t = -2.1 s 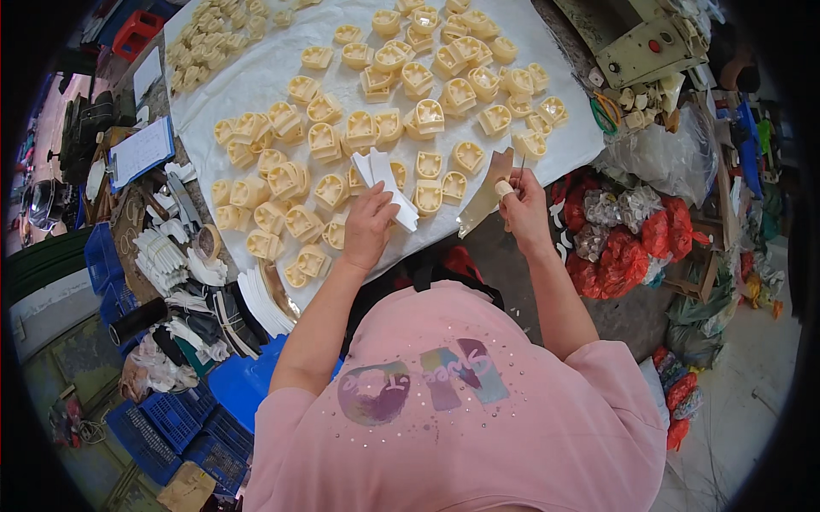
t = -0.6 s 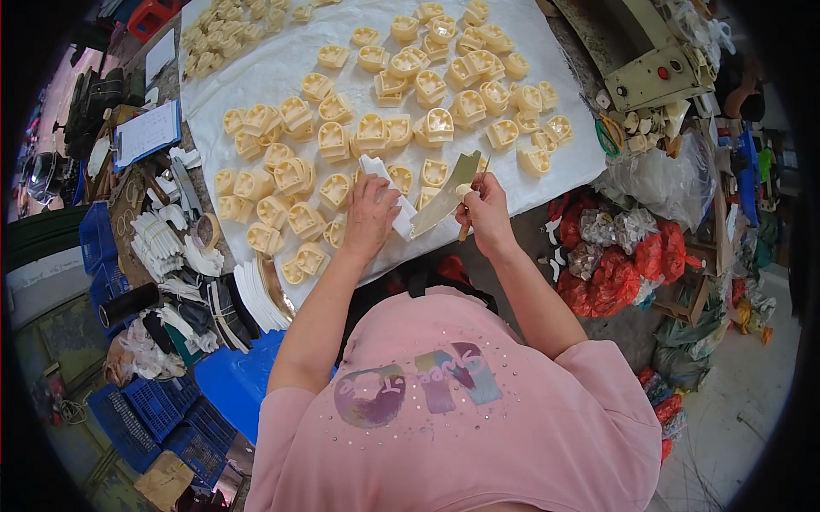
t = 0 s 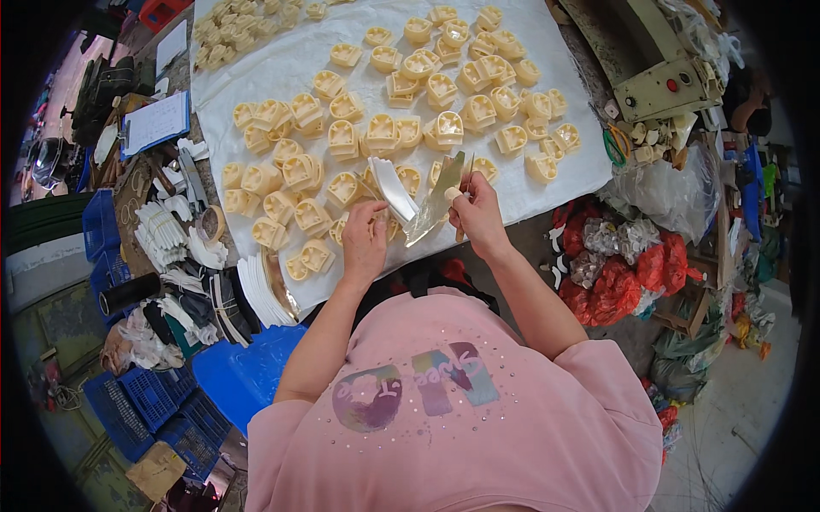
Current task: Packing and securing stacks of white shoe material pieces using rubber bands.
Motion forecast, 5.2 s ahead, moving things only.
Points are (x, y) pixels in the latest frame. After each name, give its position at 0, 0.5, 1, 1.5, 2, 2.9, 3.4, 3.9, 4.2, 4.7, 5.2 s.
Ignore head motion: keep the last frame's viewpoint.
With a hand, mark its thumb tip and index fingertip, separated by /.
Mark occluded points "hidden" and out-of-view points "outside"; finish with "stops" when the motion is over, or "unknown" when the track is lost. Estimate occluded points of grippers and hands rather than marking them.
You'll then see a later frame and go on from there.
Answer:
awl with wooden handle: (464, 205) (468, 197) (422, 162) (408, 171) (396, 180) (422, 212) (363, 233) (359, 227) (359, 226) (351, 224) (352, 240)
gold-faced shoe strip: (436, 202) (439, 203) (427, 195) (394, 197) hidden hidden hidden hidden hidden hidden hidden
left hand: (382, 221)/(384, 206) (399, 201)/(400, 181) (389, 184)/(393, 177) (385, 183)/(390, 178) (396, 216)/(390, 191) (422, 224)/(420, 203) (371, 245)/(376, 228) (368, 238)/(370, 226) (367, 239)/(370, 226) (360, 237)/(362, 224) (364, 245)/(369, 235)
right hand: (449, 193)/(453, 187) (450, 189)/(453, 184) (428, 182)/(431, 166) (402, 211)/(395, 184) (407, 204)/(403, 168) (457, 217)/(450, 202) (521, 303)/(522, 308) (517, 288)/(517, 293) (515, 285)/(515, 290) (517, 280)/(515, 286) (514, 249)/(509, 251)

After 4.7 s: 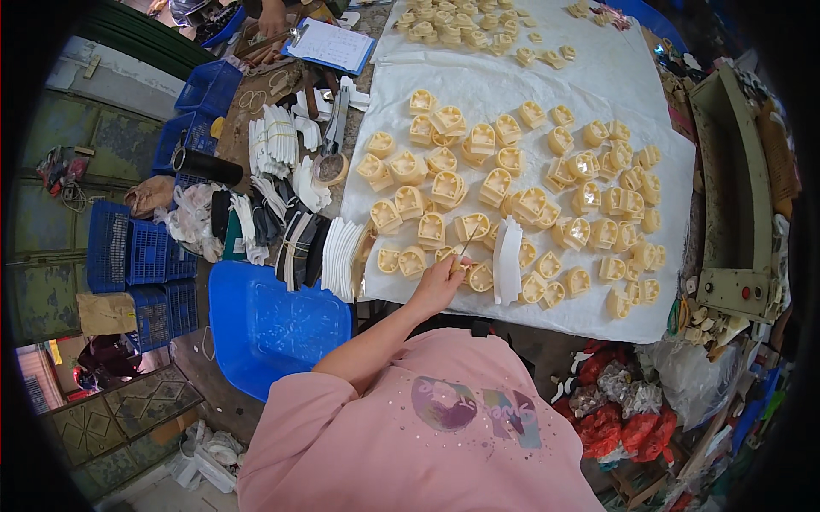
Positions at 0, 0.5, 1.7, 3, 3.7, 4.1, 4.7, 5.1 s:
awl with wooden handle: (459, 256) (458, 272) hidden (474, 264) (492, 272) (520, 288) (550, 306) (508, 286)
white shoe strip: hidden hidden (390, 264) (462, 287) (479, 298) (491, 267) hidden hidden
white shoe strip: hidden hidden hidden (446, 253) (470, 253) (470, 228) (475, 248) (491, 303)
left hand: (460, 272)/(467, 262) (466, 282)/(473, 277) (370, 270)/(374, 256) (467, 274)/(474, 269) (482, 268)/(494, 270) (481, 237)/(485, 233) (482, 241)/(489, 229) (506, 291)/(516, 288)
right hand: (535, 377)/(530, 381) (559, 354)/(552, 353) (493, 268)/(486, 266) (503, 293)/(484, 265) (517, 301)/(499, 273) (553, 357)/(550, 354) (555, 329)/(551, 309) (523, 312)/(517, 290)

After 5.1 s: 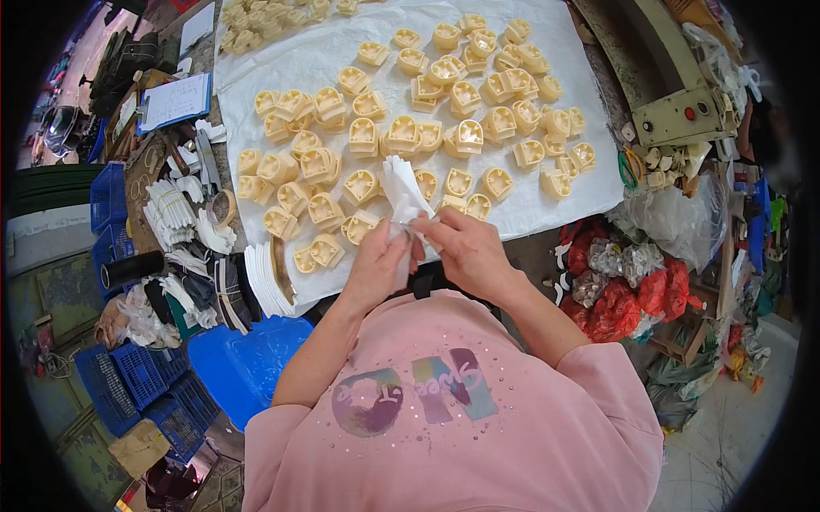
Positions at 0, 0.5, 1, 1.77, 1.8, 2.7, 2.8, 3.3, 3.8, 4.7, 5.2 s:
awl with wooden handle: (406, 227) (445, 303) hidden hidden hidden hidden hidden (392, 219) (391, 217) hidden hidden
white shoe strip: (400, 252) (388, 234) (415, 201) hidden hidden hidden hidden hidden hidden hidden hidden
white shoe strip: hidden hidden hidden hidden hidden (384, 249) (383, 250) (384, 243) (391, 248) (400, 210) (405, 202)
translucent backing film: hidden (439, 278) (506, 272) (473, 245) (473, 244) (415, 241) (411, 248) hidden hidden hidden hidden
left hand: (407, 233)/(420, 224) (371, 197)/(391, 192) (403, 181)/(399, 170) (292, 276)/(282, 269) (292, 276)/(284, 270) (375, 227)/(377, 198) (378, 222)/(375, 193) (382, 228)/(378, 208) (390, 227)/(392, 217) (376, 183)/(387, 183) (381, 188)/(374, 168)
right hand: (439, 244)/(417, 226) (478, 305)/(449, 302) (519, 288)/(509, 276) (496, 253)/(477, 236) (495, 253)/(476, 236) (399, 264)/(397, 240) (400, 266)/(395, 243) (431, 240)/(400, 219) (433, 240)/(399, 219) (522, 282)/(511, 279) (516, 274)/(504, 262)

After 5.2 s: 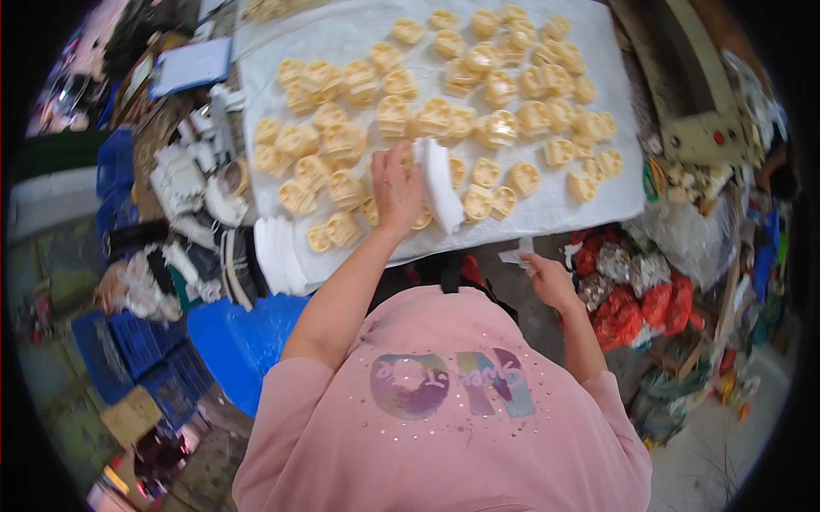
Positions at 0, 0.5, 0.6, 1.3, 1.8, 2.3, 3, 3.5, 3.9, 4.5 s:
awl with wooden handle: hidden hidden hidden (400, 218) (408, 211) hidden hidden (574, 293) (567, 276) (553, 244)
white shoe strip with gold face: hidden hidden (290, 232) (391, 242) (412, 243) (412, 234) (566, 314) (554, 313) (552, 291) (557, 248)
translucent backing film: (518, 253) (481, 248) (476, 243) (421, 207) (433, 189) (454, 237) (592, 265) (586, 301) (615, 277) (591, 261)
left hand: (411, 168)/(407, 147) (297, 251)/(279, 239) (294, 251)/(279, 241) (389, 227)/(403, 218) (405, 219)/(422, 219) (396, 197)/(419, 188) (560, 315)/(554, 312) (551, 316)/(545, 315) (561, 295)/(549, 298) (531, 245)/(561, 237)
right hand: (535, 273)/(523, 259) (519, 261)/(499, 245) (512, 267)/(493, 253) (445, 249)/(411, 218) (446, 243)/(418, 214) (471, 293)/(418, 286) (588, 286)/(592, 281) (580, 310)/(590, 294) (612, 285)/(612, 278) (556, 290)/(560, 271)

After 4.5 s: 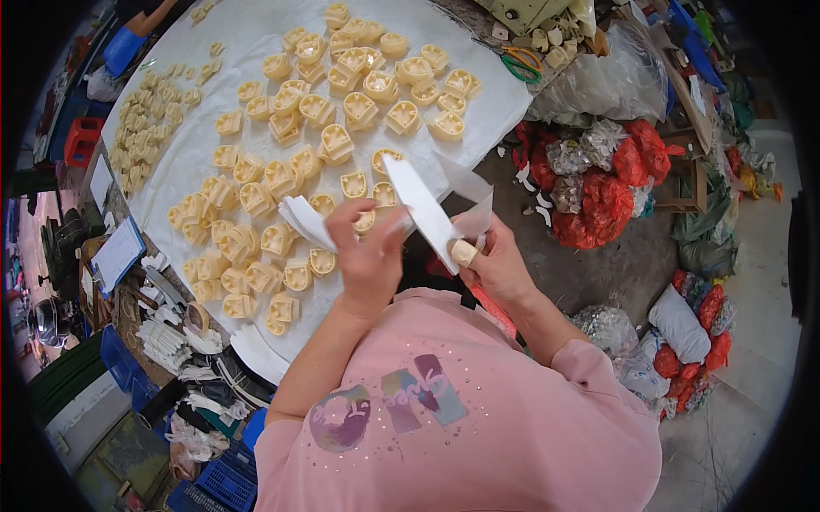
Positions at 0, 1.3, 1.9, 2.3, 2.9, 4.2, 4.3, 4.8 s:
awl with wooden handle: (405, 215) (436, 309) (493, 256) (477, 230) (453, 219) (427, 199) (442, 213) (406, 224)
white shoe strip with gold face: (424, 211) (345, 248) (487, 273) (465, 253) (438, 252) (413, 245) (435, 241) (371, 234)
translucent backing film: hidden (411, 299) (493, 216) (507, 212) (516, 258) hidden hidden hidden
left hand: (392, 229)/(400, 207) (324, 218)/(347, 194) (481, 273)/(481, 279) (460, 254)/(468, 265) (437, 249)/(452, 255) (415, 235)/(433, 235) (430, 245)/(445, 243) (344, 217)/(356, 191)
right hand: (450, 249)/(447, 227) (464, 304)/(432, 300) (527, 227)/(526, 226) (517, 223)/(517, 208) (535, 258)/(532, 241) (505, 210)/(495, 205) (482, 199)/(443, 204) (379, 250)/(385, 234)

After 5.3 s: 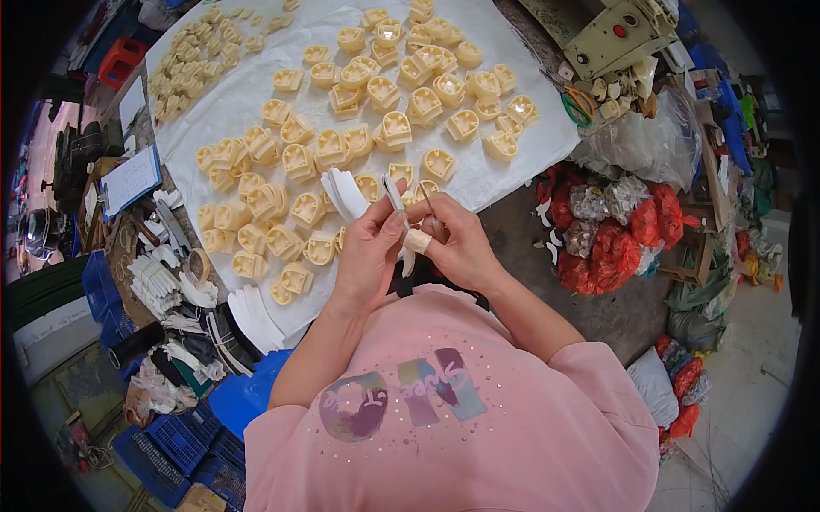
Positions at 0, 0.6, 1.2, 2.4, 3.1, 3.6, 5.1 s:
awl with wooden handle: (434, 218) (432, 214) (428, 209) hidden (380, 176) hidden hidden
white shoe strip with gold face: (402, 227) (401, 214) (410, 207) (361, 210) hidden hidden hidden
gold-faced shoe strip: hidden (388, 194) (365, 205) (350, 231) hidden hidden hidden
white shoe strip: hidden hidden hidden hidden (259, 297) (245, 306) (370, 227)
left hand: (400, 211)/(405, 185) (393, 211)/(406, 200) (370, 208)/(376, 200) (339, 233)/(343, 224) (275, 306)/(254, 302) (248, 307)/(245, 308) (350, 222)/(356, 210)
right hand: (410, 238)/(412, 217) (409, 232)/(414, 212) (416, 218)/(414, 207) (367, 195)/(362, 185) (382, 191)/(377, 175) (385, 206)/(355, 190) (436, 208)/(422, 191)

